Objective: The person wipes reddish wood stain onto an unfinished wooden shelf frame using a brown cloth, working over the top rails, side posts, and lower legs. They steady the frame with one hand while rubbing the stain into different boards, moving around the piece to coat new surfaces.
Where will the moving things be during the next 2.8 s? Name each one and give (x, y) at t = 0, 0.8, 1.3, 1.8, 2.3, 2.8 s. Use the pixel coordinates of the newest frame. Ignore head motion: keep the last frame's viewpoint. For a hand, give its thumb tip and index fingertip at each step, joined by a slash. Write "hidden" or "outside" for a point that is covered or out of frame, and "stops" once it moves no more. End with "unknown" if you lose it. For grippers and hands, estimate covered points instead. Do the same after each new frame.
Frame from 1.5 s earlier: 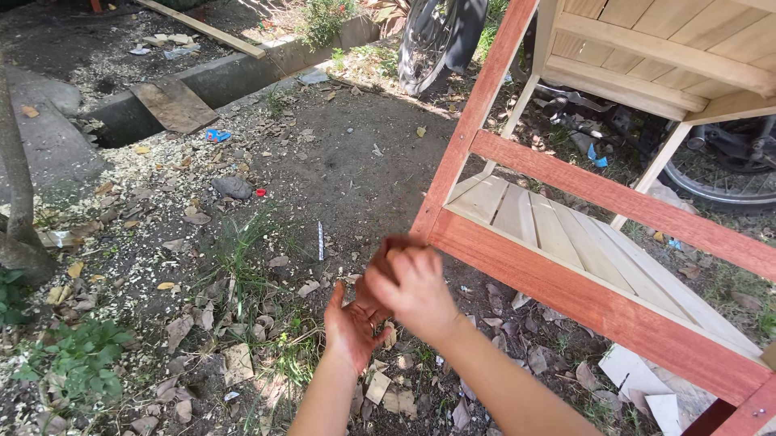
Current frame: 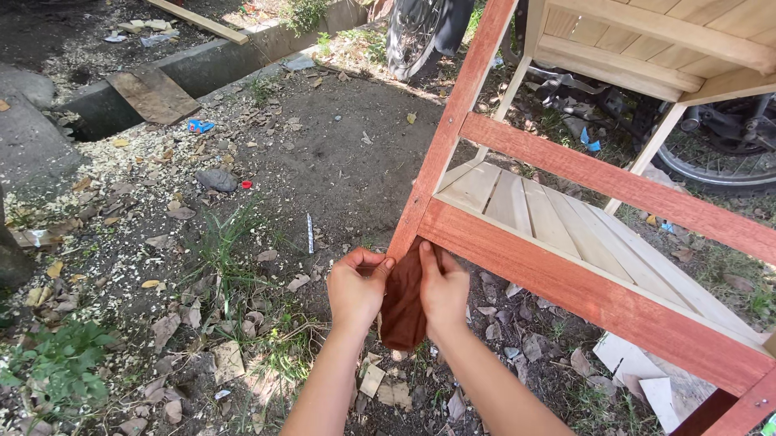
brown staining cloth: (403, 303) (405, 311) (407, 321) (409, 321) (401, 334) (393, 354)
right hand: (423, 249)/(419, 258) (400, 266)/(411, 262) (394, 288)/(416, 263) (392, 279)/(414, 260) (385, 310)/(409, 278) (377, 329)/(407, 281)

